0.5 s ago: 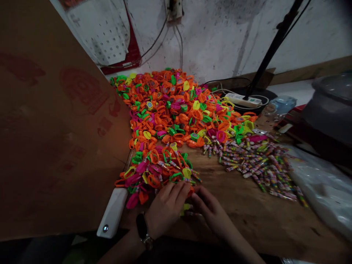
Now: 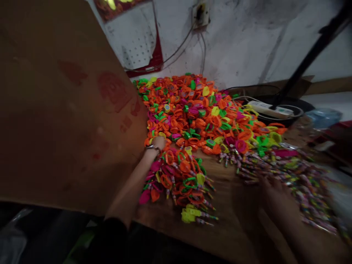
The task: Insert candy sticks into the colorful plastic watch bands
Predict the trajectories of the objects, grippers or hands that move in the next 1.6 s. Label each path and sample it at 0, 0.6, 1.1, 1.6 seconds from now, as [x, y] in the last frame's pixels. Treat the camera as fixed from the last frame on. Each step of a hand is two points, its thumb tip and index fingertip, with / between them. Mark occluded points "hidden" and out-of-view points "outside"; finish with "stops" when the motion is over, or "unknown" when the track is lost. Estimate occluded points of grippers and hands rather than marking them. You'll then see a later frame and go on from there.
orange watch band: hidden [176, 146] [193, 172] [200, 186]
wrapped candy stick: hidden hidden [245, 177] [211, 188]
right hand: [264, 189]/[255, 180] [264, 186]/[259, 183] [247, 178]/[242, 174] [211, 190]/[207, 185]

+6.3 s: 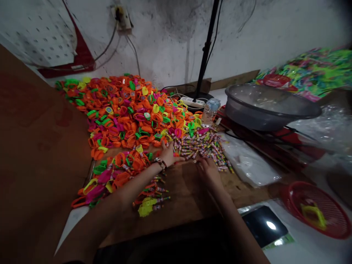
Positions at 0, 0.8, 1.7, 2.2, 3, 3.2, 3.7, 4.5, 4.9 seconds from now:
orange watch band: hidden [182, 176] [170, 173] [173, 181] [175, 191] [172, 200] [166, 229] hidden hidden
wrapped candy stick: hidden [190, 175] [189, 178] [185, 180] [184, 185] [181, 194] [178, 234] hidden hidden
yellow watch band: hidden [169, 163] [169, 163] [169, 163] [169, 163] [169, 163] [169, 163] [174, 163] [176, 163]
right hand: [197, 163]/[196, 162] [190, 174]/[188, 176] [190, 178]/[187, 179] [186, 179]/[186, 179] [184, 183]/[185, 188] [180, 195]/[179, 197] [170, 225]/[168, 231] [204, 171]/[201, 169] [195, 168]/[193, 167]

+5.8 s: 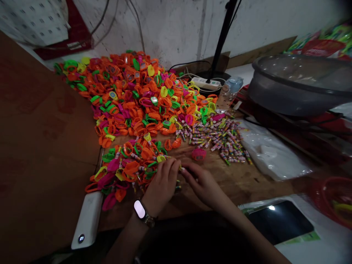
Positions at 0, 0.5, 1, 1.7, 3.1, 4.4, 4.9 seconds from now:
yellow watch band: [179, 168] [146, 161] [115, 156] stops
pink watch band: [199, 154] [199, 154] [199, 154] [199, 154] [199, 154] [183, 159] [178, 166]
wrapped candy stick: hidden hidden hidden hidden hidden [192, 162] [182, 169]
orange watch band: [177, 144] [177, 144] [176, 149] [175, 160] hidden hidden hidden
left hand: [174, 175]/[180, 161] [136, 165]/[139, 152] [177, 143]/[178, 143] [174, 166]/[177, 153] [145, 150]/[142, 140] [182, 164]/[184, 151] [173, 171]/[179, 162]
right hand: [183, 172]/[177, 169] [191, 168]/[187, 158] [224, 162]/[223, 159] [187, 164]/[181, 161] [224, 163]/[221, 155] [193, 164]/[188, 157] [181, 169]/[176, 168]

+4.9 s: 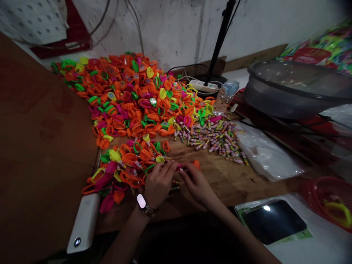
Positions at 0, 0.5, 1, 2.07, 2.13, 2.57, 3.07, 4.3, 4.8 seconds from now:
pink watch band: [178, 167] [130, 155] [138, 150] stops
wrapped candy stick: [181, 170] [160, 166] [139, 163] stops
orange watch band: hidden hidden hidden [166, 168] [167, 170] [166, 179] [168, 191] [164, 221] [164, 215]
wrapped candy stick: hidden hidden hidden hidden [210, 157] [183, 176] [179, 187] [174, 220] hidden
left hand: [173, 172]/[178, 163] [127, 157]/[132, 140] [179, 140]/[176, 136] [170, 176]/[165, 162] [172, 180]/[166, 163] [169, 184]/[167, 178] [166, 215]/[181, 213] [153, 239]/[165, 240] [152, 232]/[166, 234]
right hand: [180, 170]/[176, 169] [201, 158]/[198, 149] [220, 154]/[216, 148] [212, 161]/[209, 161] [209, 161]/[206, 161] [185, 177]/[181, 175] [180, 184]/[176, 187] [170, 221]/[169, 232] [175, 213]/[170, 227]

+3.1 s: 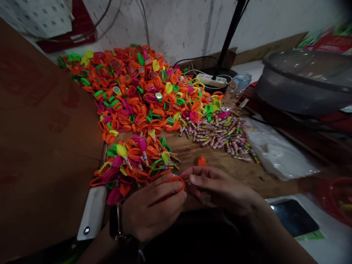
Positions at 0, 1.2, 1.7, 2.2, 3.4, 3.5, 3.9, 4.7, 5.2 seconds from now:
orange watch band: [202, 161] [202, 161] [202, 161] [202, 161] [199, 172] [195, 176] [186, 184] [179, 190] [179, 187]
orange watch band: [175, 185] [172, 214] [171, 208] hidden hidden hidden hidden hidden hidden
wrapped candy stick: [187, 181] [182, 213] hidden hidden hidden hidden hidden hidden hidden
left hand: [174, 208]/[189, 207] [161, 230]/[172, 232] [159, 224]/[172, 226] [181, 152]/[188, 147] [194, 173]/[199, 166] [193, 176]/[196, 169] [181, 185]/[188, 177] [174, 189]/[182, 185] [174, 190]/[182, 179]
right hand: [189, 177]/[184, 181] [178, 213]/[176, 224] [182, 206]/[176, 219] [206, 143]/[203, 144] [198, 174]/[194, 170] [196, 181]/[192, 178] [187, 188]/[180, 183] [179, 193]/[173, 189] [180, 191]/[173, 193]

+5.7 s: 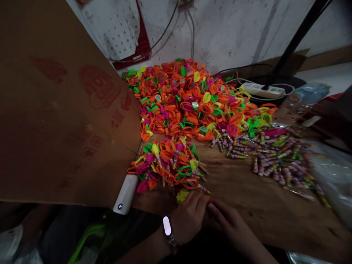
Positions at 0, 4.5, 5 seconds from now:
orange watch band: hidden [239, 140] [239, 156]
right hand: [207, 204]/[201, 210] [238, 132]/[233, 134] [231, 168]/[232, 171]

